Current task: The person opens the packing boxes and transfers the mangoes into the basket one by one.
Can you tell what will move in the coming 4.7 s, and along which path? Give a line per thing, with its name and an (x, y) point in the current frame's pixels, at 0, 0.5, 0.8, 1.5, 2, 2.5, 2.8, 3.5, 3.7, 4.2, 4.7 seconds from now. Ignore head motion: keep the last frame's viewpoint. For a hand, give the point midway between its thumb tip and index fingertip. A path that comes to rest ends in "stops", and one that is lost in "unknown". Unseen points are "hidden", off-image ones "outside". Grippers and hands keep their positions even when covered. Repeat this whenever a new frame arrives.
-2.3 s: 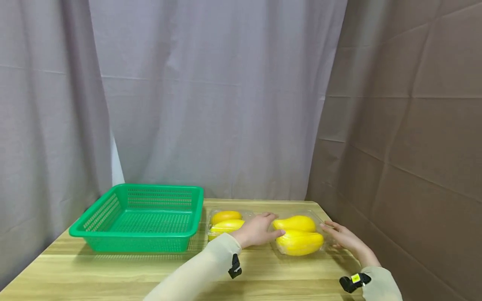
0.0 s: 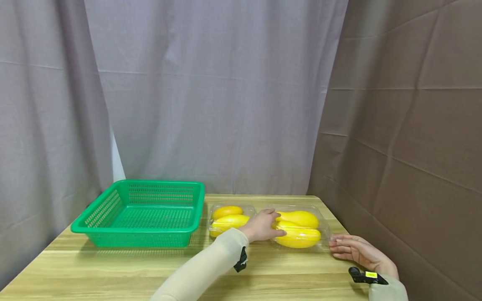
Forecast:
right hand: (343, 238) (340, 238) (339, 238) (338, 241) (338, 240) (339, 240) (338, 239) (331, 239) stops

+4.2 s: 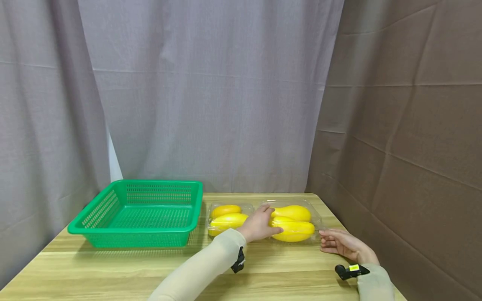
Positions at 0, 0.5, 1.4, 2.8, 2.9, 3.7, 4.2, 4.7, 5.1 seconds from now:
left hand: (287, 218) (285, 217) (283, 204) (271, 183) (270, 183) (266, 189) (264, 200) (267, 205) (267, 209)

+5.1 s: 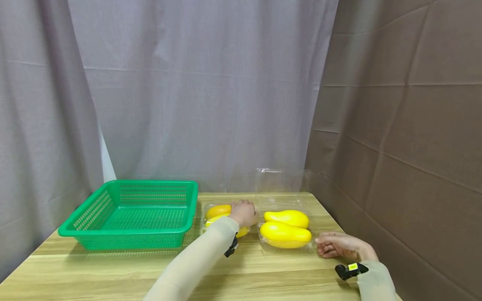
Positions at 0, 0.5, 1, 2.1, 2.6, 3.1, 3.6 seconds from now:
yellow mango: (285, 235) (285, 235) (285, 235) (287, 236) (288, 235) (286, 233) (281, 215)
left hand: (263, 209) (264, 209) (270, 208) (287, 229) (288, 228) (287, 225) (282, 208)

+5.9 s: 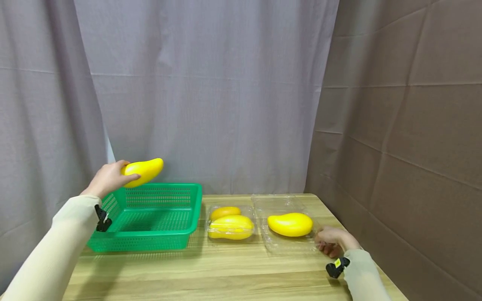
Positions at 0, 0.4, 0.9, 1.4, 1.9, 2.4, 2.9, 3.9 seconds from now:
yellow mango: (142, 172) (130, 185) (126, 207) (125, 216) (124, 215) (123, 214) (118, 216) (124, 215)
left hand: (145, 169) (133, 184) (131, 204) (129, 211) (129, 219) (128, 218) (126, 211) (159, 183)

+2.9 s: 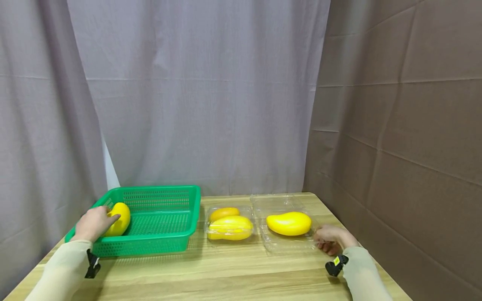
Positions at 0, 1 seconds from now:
left hand: (125, 215) (157, 186)

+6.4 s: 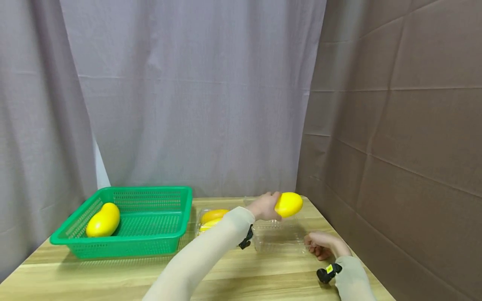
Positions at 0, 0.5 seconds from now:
yellow mango: (285, 205) (264, 181)
left hand: (290, 206) (268, 181)

